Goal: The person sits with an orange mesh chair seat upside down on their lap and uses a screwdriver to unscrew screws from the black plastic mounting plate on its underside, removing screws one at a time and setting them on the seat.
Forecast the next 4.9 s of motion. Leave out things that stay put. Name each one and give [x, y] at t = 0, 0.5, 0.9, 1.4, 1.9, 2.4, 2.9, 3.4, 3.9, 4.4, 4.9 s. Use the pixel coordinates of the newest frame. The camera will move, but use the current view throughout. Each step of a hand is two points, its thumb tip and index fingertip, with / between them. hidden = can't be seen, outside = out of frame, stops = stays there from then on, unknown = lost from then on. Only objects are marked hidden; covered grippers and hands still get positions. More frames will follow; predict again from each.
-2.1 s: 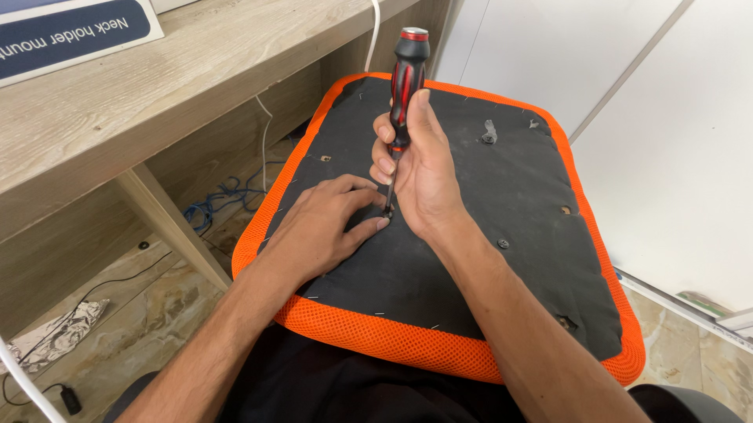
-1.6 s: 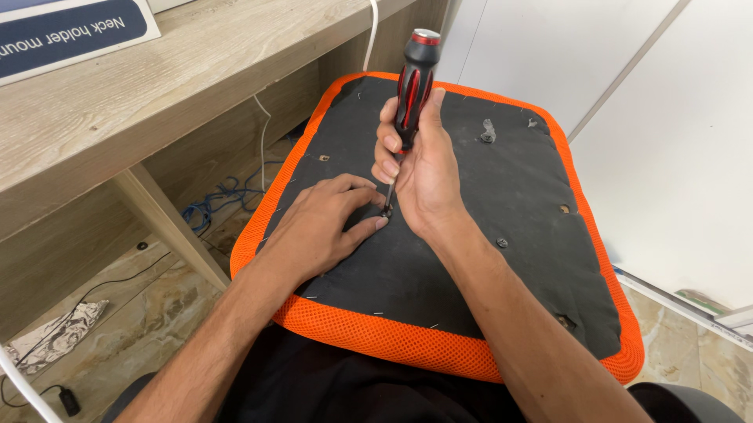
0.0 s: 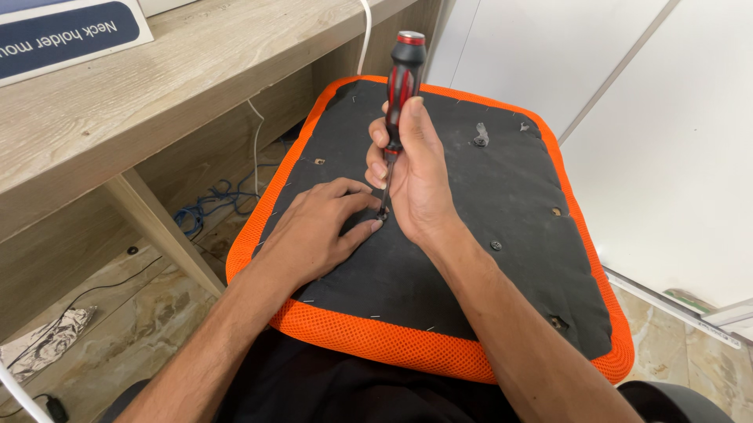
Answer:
right hand: [427, 103]/[385, 113] [444, 100]/[388, 112] [431, 100]/[389, 109] [439, 94]/[383, 109] [427, 99]/[384, 109] [435, 95]/[377, 112] [431, 99]/[386, 109] [431, 91]/[378, 107] [429, 101]/[390, 107] [436, 89]/[380, 113] [427, 99]/[385, 109]

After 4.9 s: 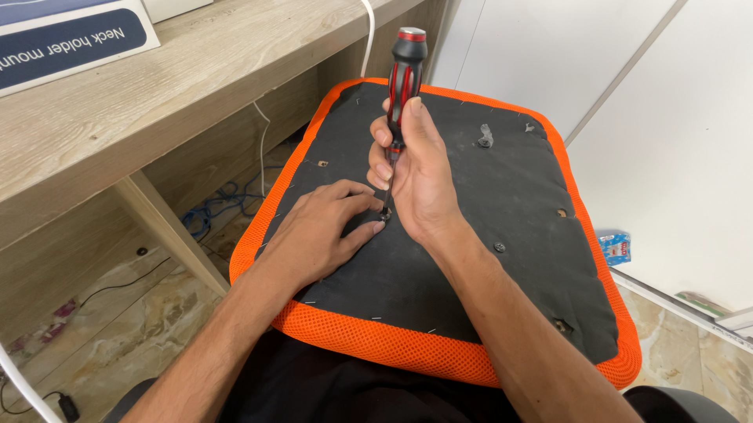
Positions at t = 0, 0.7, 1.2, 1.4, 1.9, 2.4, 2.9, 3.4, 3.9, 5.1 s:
red and black screwdriver: [399, 122] [407, 122] [407, 123] [409, 123] [413, 124] [415, 132] [440, 136] [524, 163] [551, 180] [539, 163]
black screw: [386, 216] [386, 217] [386, 217] [389, 218] [389, 219] [387, 225] [389, 218] [383, 228] [388, 230] [388, 233]
left hand: [381, 229]/[379, 209] [380, 230]/[380, 210] [381, 230]/[381, 208] [381, 231]/[383, 211] [386, 239]/[384, 213] [389, 236]/[383, 219] [392, 226]/[382, 218] [393, 237]/[388, 228] [396, 243]/[391, 231] [396, 245]/[391, 234]
right hand: [428, 102]/[387, 111] [442, 97]/[390, 114] [444, 99]/[390, 113] [446, 96]/[392, 115] [450, 97]/[393, 115] [454, 98]/[396, 110] [470, 101]/[435, 105] [551, 123]/[512, 139] [589, 144]/[547, 152] [577, 135]/[524, 143]

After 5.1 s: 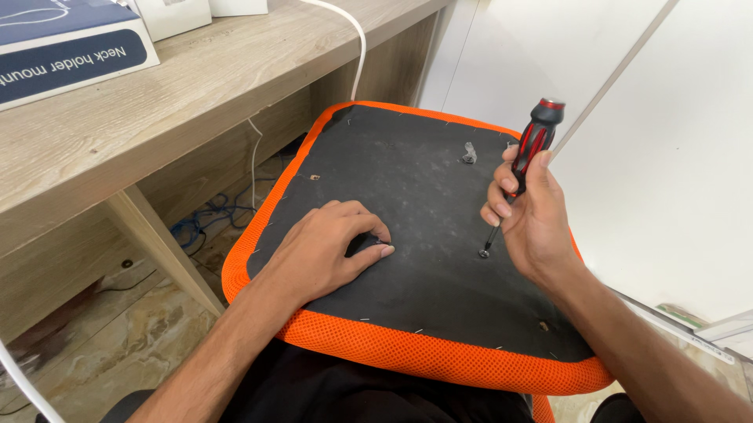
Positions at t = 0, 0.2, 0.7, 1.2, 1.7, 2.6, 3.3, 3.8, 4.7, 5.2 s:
red and black screwdriver: [519, 176] [519, 181] [535, 184] [532, 183] [536, 181] [525, 184] [517, 184] [518, 181] [527, 185] [546, 195]
black screw: [379, 242] [379, 239] [379, 239] [400, 225] [423, 209] stops
left hand: [386, 254]/[381, 243] [385, 251]/[380, 241] [386, 250]/[383, 241] [430, 250]/[428, 231] [481, 254]/[480, 246] [482, 256]/[480, 248] [452, 235]/[425, 200] [459, 243]/[442, 217] [466, 246]/[466, 232] [479, 265]/[478, 250]
right hand: [552, 151]/[506, 158] [556, 156]/[509, 163] [565, 162]/[527, 165] [554, 158]/[538, 138] [555, 164]/[538, 143] [540, 174]/[514, 149] [552, 163]/[508, 158] [550, 165]/[507, 166] [595, 155]/[526, 157] [617, 136]/[559, 197]

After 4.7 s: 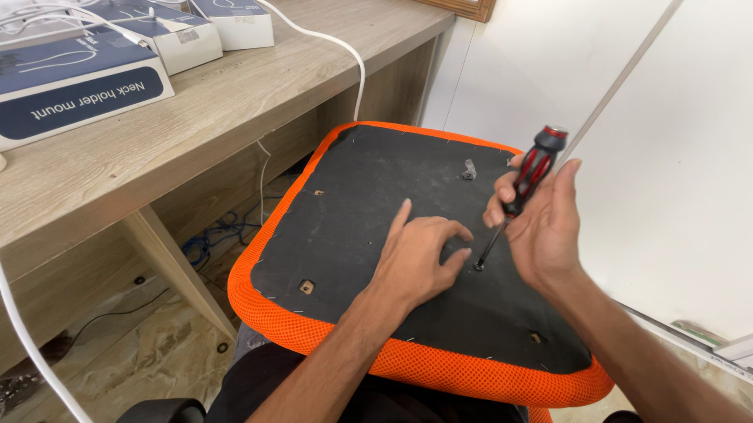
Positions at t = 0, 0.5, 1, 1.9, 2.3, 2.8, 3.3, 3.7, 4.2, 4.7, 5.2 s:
red and black screwdriver: [519, 196] [534, 206] [525, 200] [520, 197] [517, 198] [530, 201] [530, 210] [530, 197] [521, 207] [550, 211] [534, 217]
left hand: [463, 257]/[464, 243] [477, 275]/[476, 261] [478, 275]/[476, 259] [482, 273]/[477, 259] [479, 275]/[473, 263] stops
right hand: [582, 167]/[517, 170] [597, 149]/[548, 208] [597, 142]/[531, 166] [576, 149]/[512, 172] [569, 156]/[508, 175] [585, 152]/[535, 163] [588, 152]/[548, 216] [601, 156]/[529, 170] [588, 157]/[535, 221] [581, 139]/[560, 175] [571, 148]/[564, 211]

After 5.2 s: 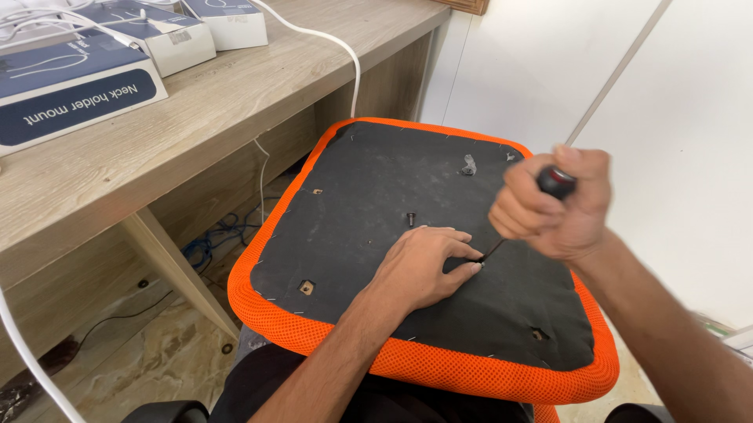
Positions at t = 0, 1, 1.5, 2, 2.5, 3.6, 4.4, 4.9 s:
red and black screwdriver: [531, 211] [502, 189] [511, 186] [509, 186] [507, 187] [541, 198] [516, 188] [507, 185]
right hand: [567, 140]/[562, 204] [529, 163]/[486, 176] [544, 160]/[499, 168] [547, 165]/[501, 170] [542, 166]/[496, 175] [613, 131]/[557, 180] [545, 161]/[508, 161] [536, 171]/[496, 172]

